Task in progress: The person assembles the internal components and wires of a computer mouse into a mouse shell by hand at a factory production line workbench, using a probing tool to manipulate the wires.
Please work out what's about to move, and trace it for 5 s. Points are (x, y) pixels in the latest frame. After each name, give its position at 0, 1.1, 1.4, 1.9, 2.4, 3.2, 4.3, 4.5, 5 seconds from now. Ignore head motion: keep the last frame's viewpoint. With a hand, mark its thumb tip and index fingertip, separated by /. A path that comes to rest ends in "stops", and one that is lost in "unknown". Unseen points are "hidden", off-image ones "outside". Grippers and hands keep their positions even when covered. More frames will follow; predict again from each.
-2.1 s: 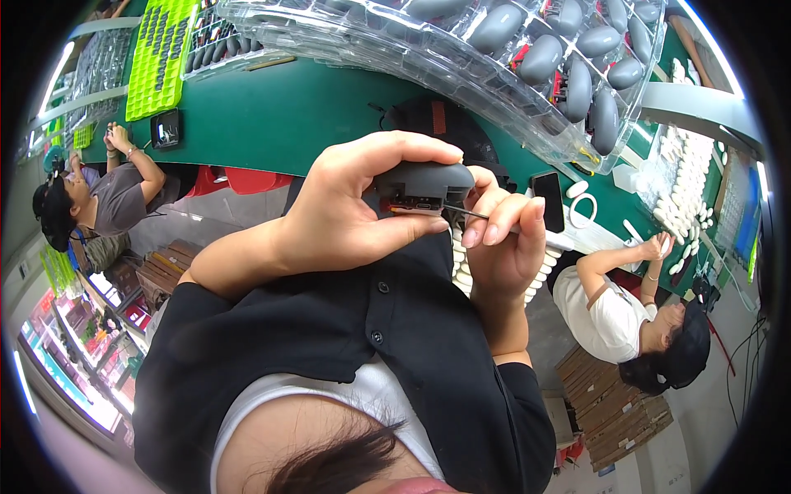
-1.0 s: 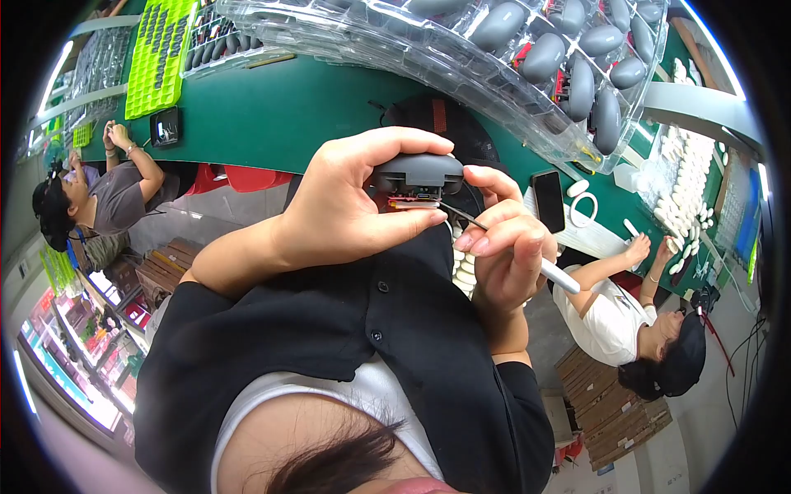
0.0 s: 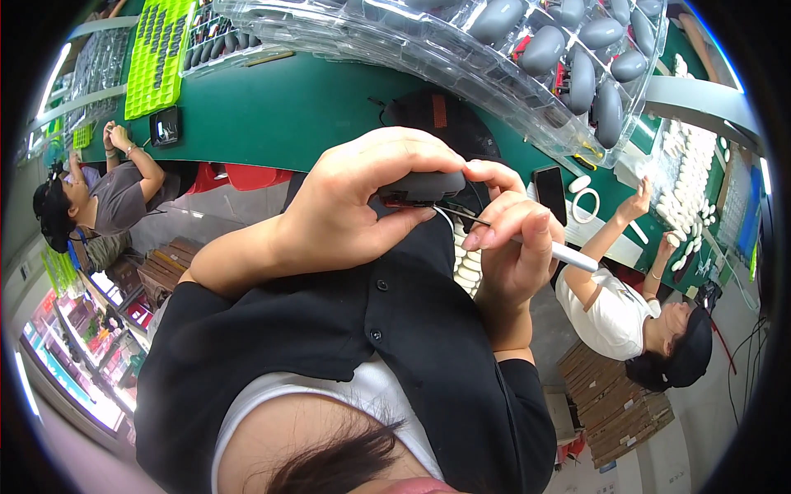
gray mouse shell with circuit board and wires: (420, 188) (424, 198) (422, 195) (422, 200) (423, 209) (425, 211) (417, 181) stops
silver-handled probing tool: (519, 237) (524, 231) (523, 237) (523, 241) (525, 230) (520, 216) (518, 234) (517, 236) (513, 229)
left hand: (422, 208)/(456, 167) (421, 218)/(458, 179) (420, 216)/(456, 176) (418, 220)/(456, 183) (416, 227)/(458, 197) (413, 228)/(457, 197) (429, 222)/(447, 153) (429, 222)/(447, 153) (421, 222)/(445, 153)
right hand: (551, 214)/(478, 242) (527, 199)/(477, 239) (526, 204)/(476, 239) (519, 205)/(472, 242) (505, 200)/(473, 243) (509, 189)/(478, 238) (551, 220)/(482, 242) (547, 222)/(474, 244) (544, 214)/(470, 233)

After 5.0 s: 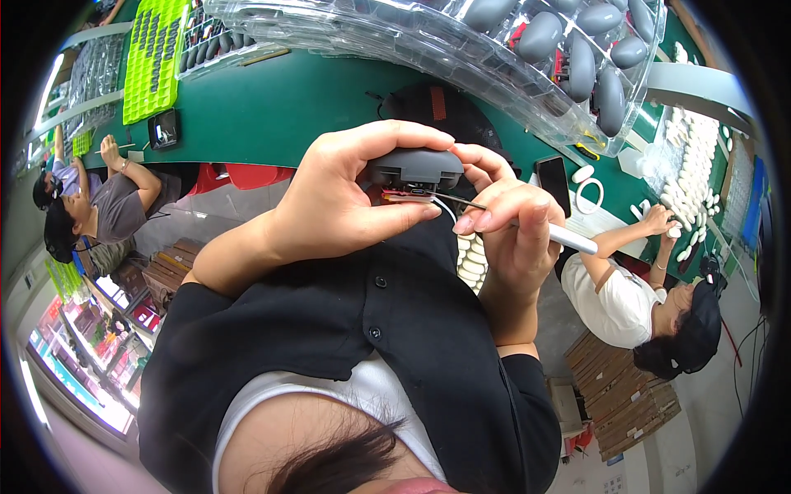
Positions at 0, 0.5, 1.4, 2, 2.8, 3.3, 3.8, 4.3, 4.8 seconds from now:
gray mouse shell with circuit board and wires: (414, 173) (416, 169) (417, 165) (418, 171) (421, 187) (419, 191) (424, 198) (415, 174) (412, 168)
silver-handled probing tool: (517, 221) (522, 217) (521, 216) (522, 222) (519, 251) (528, 239) (535, 218) (531, 210) (527, 214)
left hand: (422, 216)/(444, 144) (434, 213)/(447, 140) (435, 211)/(447, 134) (432, 215)/(450, 139) (415, 201)/(453, 159) (413, 206)/(450, 167) (417, 210)/(456, 176) (424, 206)/(447, 148) (432, 212)/(443, 140)
right hand: (548, 205)/(472, 225) (557, 195)/(490, 226) (560, 199)/(482, 218) (573, 212)/(490, 233) (534, 232)/(470, 243) (497, 200)/(473, 233) (508, 180)/(481, 226) (558, 174)/(491, 218) (566, 189)/(493, 221)

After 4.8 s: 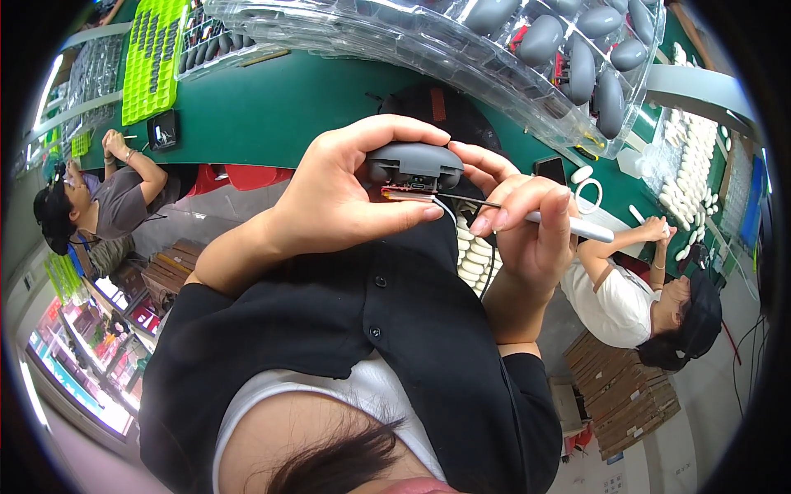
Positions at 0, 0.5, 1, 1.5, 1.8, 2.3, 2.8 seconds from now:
gray mouse shell with circuit board and wires: (413, 169) (413, 166) (413, 164) (373, 91) outside outside outside
silver-handled probing tool: (526, 215) (523, 210) (520, 212) (563, 208) (556, 206) (547, 206) (546, 203)
left hand: (433, 214)/(444, 142) (428, 215)/(442, 138) (429, 213)/(444, 135) (400, 124)/(389, 54) outside outside outside
right hand: (565, 191)/(493, 222) (562, 192)/(484, 213) (555, 194)/(478, 210) (602, 194)/(538, 206) (588, 190)/(534, 207) (574, 185)/(521, 204) (565, 179)/(514, 199)

